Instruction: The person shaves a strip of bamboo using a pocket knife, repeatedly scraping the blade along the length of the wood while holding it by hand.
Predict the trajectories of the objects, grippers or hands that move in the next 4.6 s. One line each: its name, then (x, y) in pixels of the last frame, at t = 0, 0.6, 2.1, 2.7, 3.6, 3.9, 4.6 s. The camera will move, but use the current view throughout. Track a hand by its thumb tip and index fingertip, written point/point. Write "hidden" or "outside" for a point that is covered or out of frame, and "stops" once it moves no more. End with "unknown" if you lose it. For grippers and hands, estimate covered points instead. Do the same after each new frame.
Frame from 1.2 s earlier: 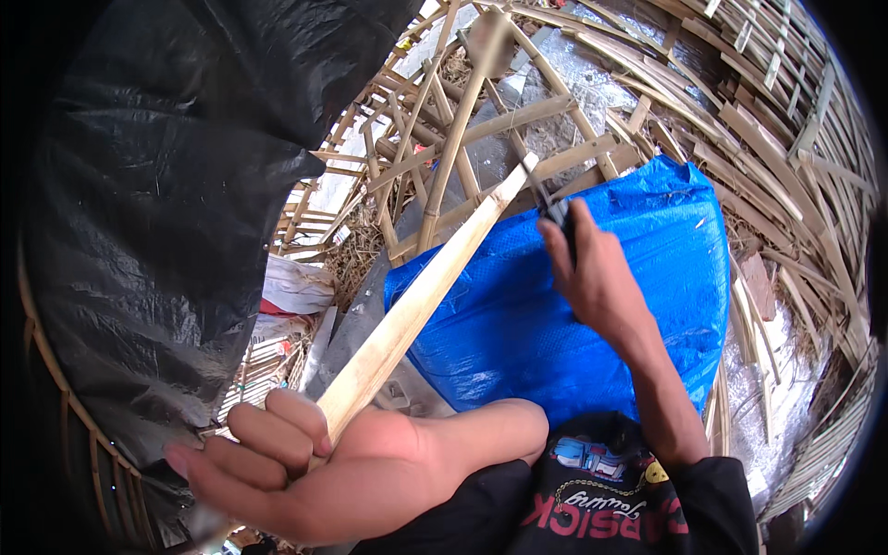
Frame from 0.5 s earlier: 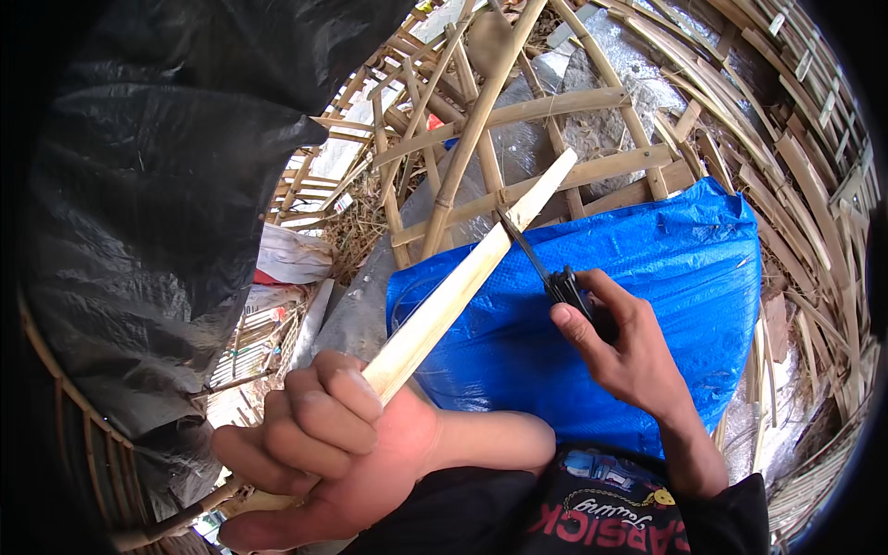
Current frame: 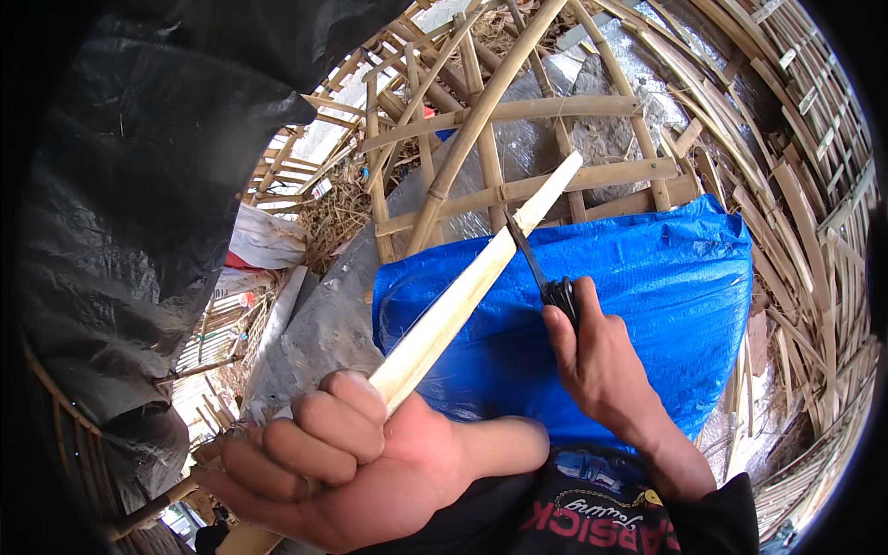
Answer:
pale flat bamboo strip: (459, 301) (497, 299) (468, 284) (445, 278) (446, 275) stops
black pocket knife: (549, 290) (565, 274) (554, 237) (527, 279) (533, 280) (521, 269) (514, 260)
left hand: (207, 462)/(306, 484) (499, 454)/(403, 450) (222, 466)/(298, 489) (206, 404)/(251, 418) (211, 398)/(257, 424) (219, 379)/(257, 418) (234, 370)/(264, 404)
right hand: (549, 311)/(571, 308) (567, 291)/(581, 307) (553, 253)/(571, 263) (524, 295)/(556, 298) (530, 297)/(558, 301) (513, 283)/(547, 292) (506, 277)/(541, 285)

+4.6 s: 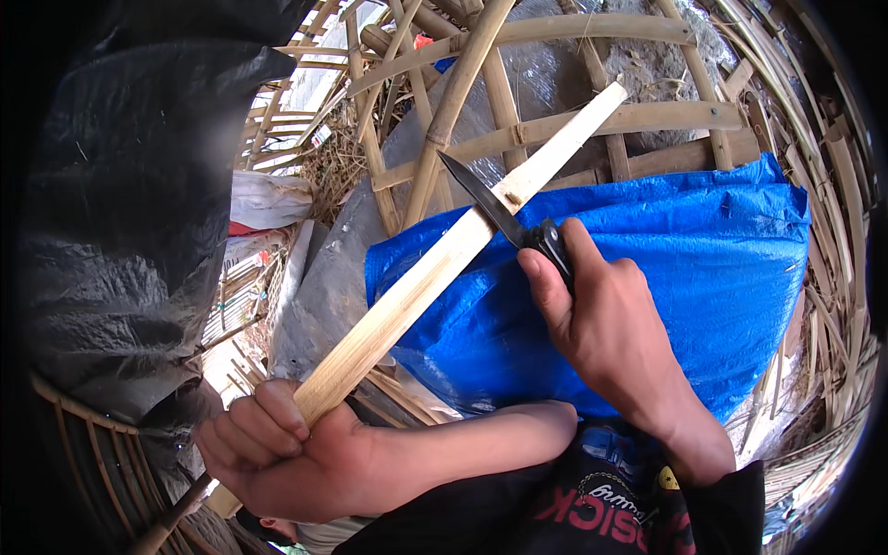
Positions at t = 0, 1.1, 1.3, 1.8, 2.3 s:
pale flat bamboo strip: (444, 259) (430, 269) (428, 279) (440, 290) (426, 309)
black pocket knife: (530, 239) (517, 225) (526, 189) (542, 221) (543, 188)
left hand: (213, 440)/(253, 462) (216, 432)/(262, 469) (206, 447)/(263, 479) (203, 471)/(270, 494) (192, 450)/(262, 477)
right hand: (520, 264)/(566, 268) (507, 248)/(554, 263) (528, 211)/(557, 236) (540, 254)/(568, 267) (548, 210)/(571, 236)

